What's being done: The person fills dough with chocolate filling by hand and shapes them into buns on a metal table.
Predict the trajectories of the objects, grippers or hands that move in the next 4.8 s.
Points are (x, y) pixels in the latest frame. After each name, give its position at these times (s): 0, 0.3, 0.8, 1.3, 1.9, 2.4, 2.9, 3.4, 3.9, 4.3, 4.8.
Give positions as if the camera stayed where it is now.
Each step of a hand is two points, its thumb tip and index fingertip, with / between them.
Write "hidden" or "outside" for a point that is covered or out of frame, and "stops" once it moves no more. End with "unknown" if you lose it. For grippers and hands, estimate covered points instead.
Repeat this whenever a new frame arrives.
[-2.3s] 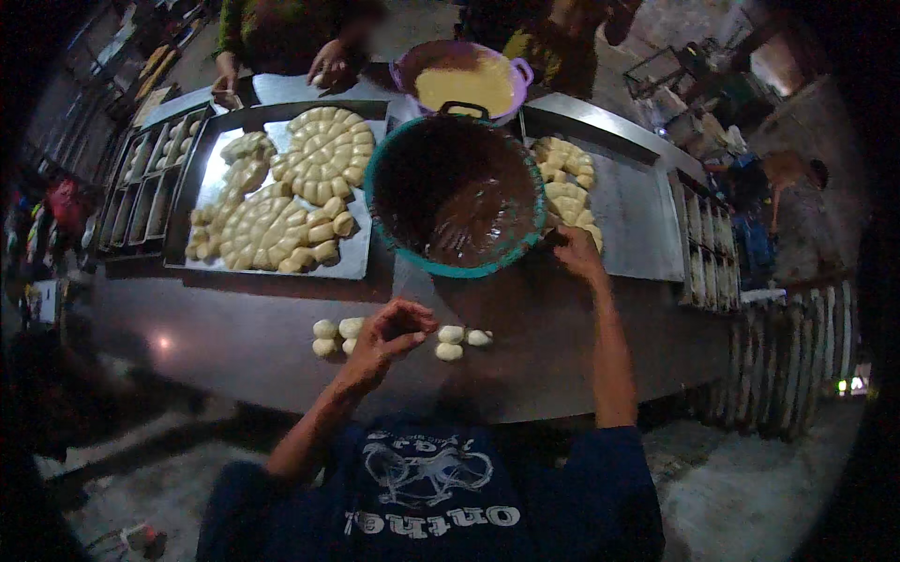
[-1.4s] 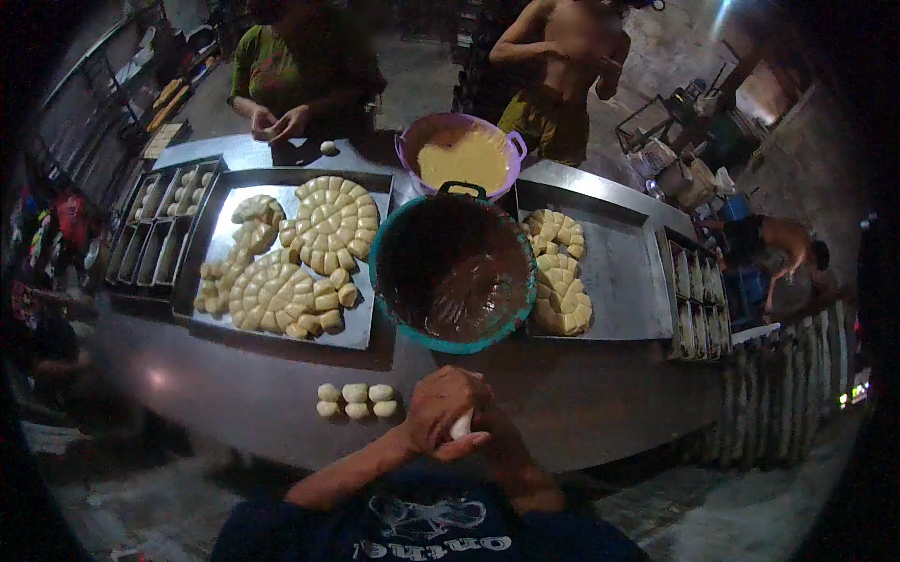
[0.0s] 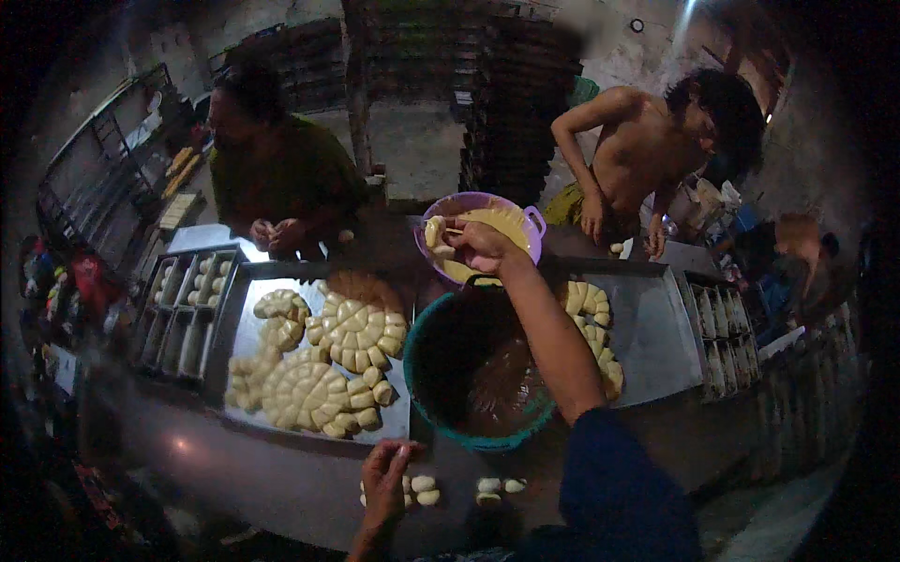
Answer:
dough piece with yellow filling: (437, 236) (473, 416) (505, 481) (497, 509) (498, 507) (494, 497) (491, 502) (490, 502) (495, 511) stops
left hand: (407, 448)/(415, 445) (450, 445)/(471, 430) (469, 474)/(484, 470) (491, 506)/(489, 494) (482, 496)/(503, 493) (477, 492)/(487, 477) (479, 500)/(487, 475) (470, 482)/(484, 485) (486, 493)/(494, 484) (488, 494)/(499, 490) (491, 508)/(495, 506)
right hand: (447, 241)/(436, 224) (487, 422)/(474, 372) (521, 486)/(525, 453) (512, 500)/(505, 489) (514, 495)/(509, 486) (508, 506)/(495, 497) (499, 504)/(503, 490) (496, 511)/(492, 502) (498, 509)/(500, 494) stops

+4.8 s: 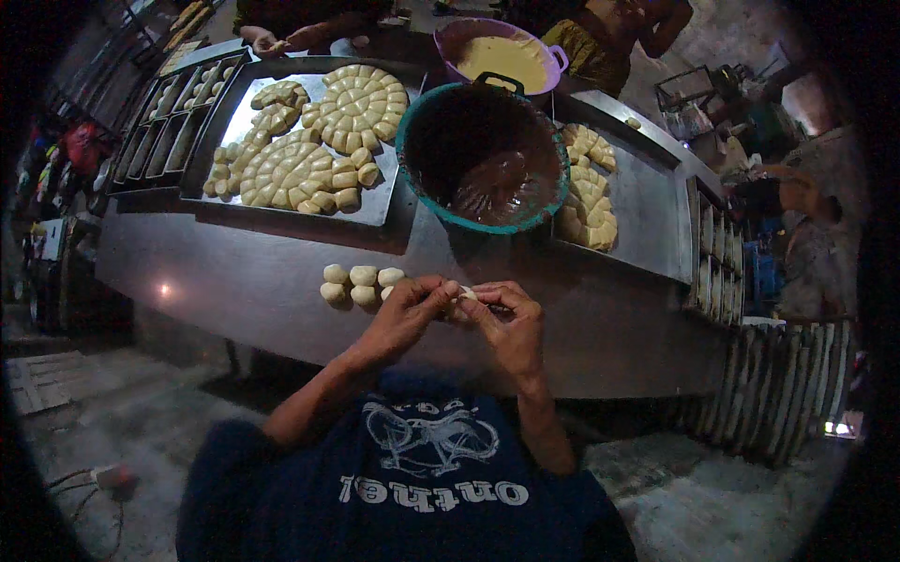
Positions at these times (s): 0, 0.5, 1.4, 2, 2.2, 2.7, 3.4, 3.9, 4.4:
dough piece with yellow filling: (465, 296) (479, 331) (482, 318) stops
dough piece with chocolate filling: hidden hidden hidden hidden hidden hidden (597, 173) (460, 264) hidden
left hand: (460, 302)/(464, 304) (472, 328)/(471, 310) (421, 310)/(425, 295) (413, 308)/(413, 298) (416, 308)/(416, 299) (383, 296)/(381, 288) (432, 258)/(432, 256) (432, 223)/(467, 206) (498, 356)/(505, 322)
right hand: (467, 305)/(473, 294) (481, 336)/(481, 329) (490, 333)/(484, 321) (570, 274)/(572, 261) (624, 231)/(626, 223) (584, 171)/(590, 163) (623, 184)/(607, 171) (470, 284)/(460, 248) (460, 353)/(459, 329)

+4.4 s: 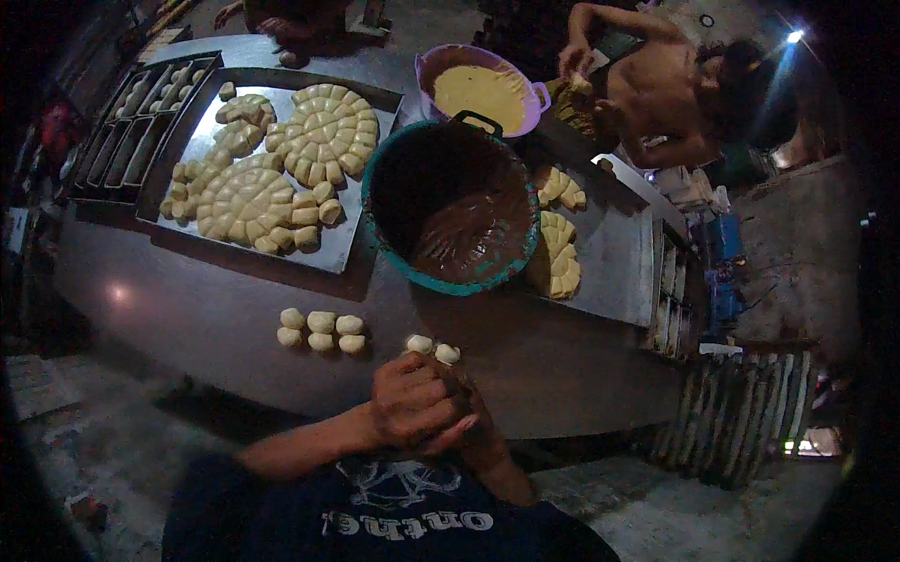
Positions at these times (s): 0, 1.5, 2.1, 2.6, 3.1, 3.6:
dough piece with chocolate filling: hidden hidden (437, 311) (414, 327) (425, 374) (423, 362)
left hand: (460, 424)/(468, 394) (364, 336)/(370, 334) (392, 319)/(420, 317) (384, 315)/(400, 314) (410, 370)/(413, 364) (403, 336)/(419, 333)
right hand: (420, 410)/(419, 386) (515, 228)/(508, 226) (442, 338)/(450, 267) (437, 354)/(434, 327) (435, 375)/(434, 354) (416, 366)/(417, 346)

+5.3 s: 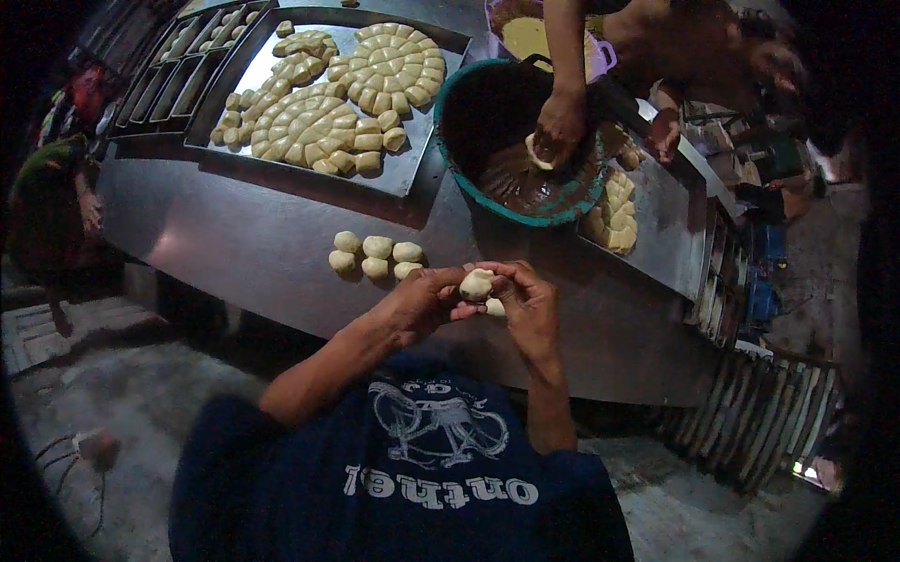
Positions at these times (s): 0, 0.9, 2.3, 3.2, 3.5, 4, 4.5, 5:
dough piece with chocolate filling: (477, 285) (482, 283) (521, 313) (642, 377) (640, 381) (646, 383) (664, 374) (685, 372)
left hand: (468, 269)/(484, 276) (468, 271)/(474, 297) (497, 307)/(497, 297) (588, 354)/(585, 352) (591, 360)/(587, 363) (587, 362)/(584, 362) (585, 372)/(603, 342) (607, 369)/(593, 324)
right hand: (490, 276)/(484, 268) (493, 289)/(490, 275) (510, 312)/(510, 296) (596, 356)/(599, 349) (590, 354)/(588, 353) (595, 359)/(589, 360) (590, 363)/(572, 342) (609, 361)/(626, 326)

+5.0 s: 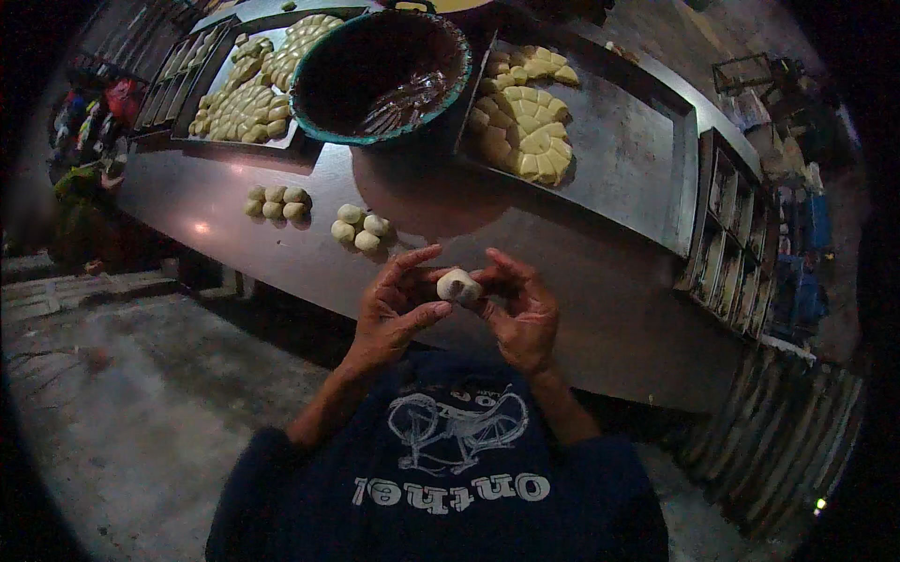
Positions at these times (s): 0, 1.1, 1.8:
dough piece with chocolate filling: (458, 287) (741, 159) (664, 132)
left hand: (446, 307)/(433, 247) (398, 270)/(399, 251) (317, 255)/(311, 240)
right hand: (473, 303)/(490, 253) (704, 143)/(718, 141) (413, 265)/(413, 244)

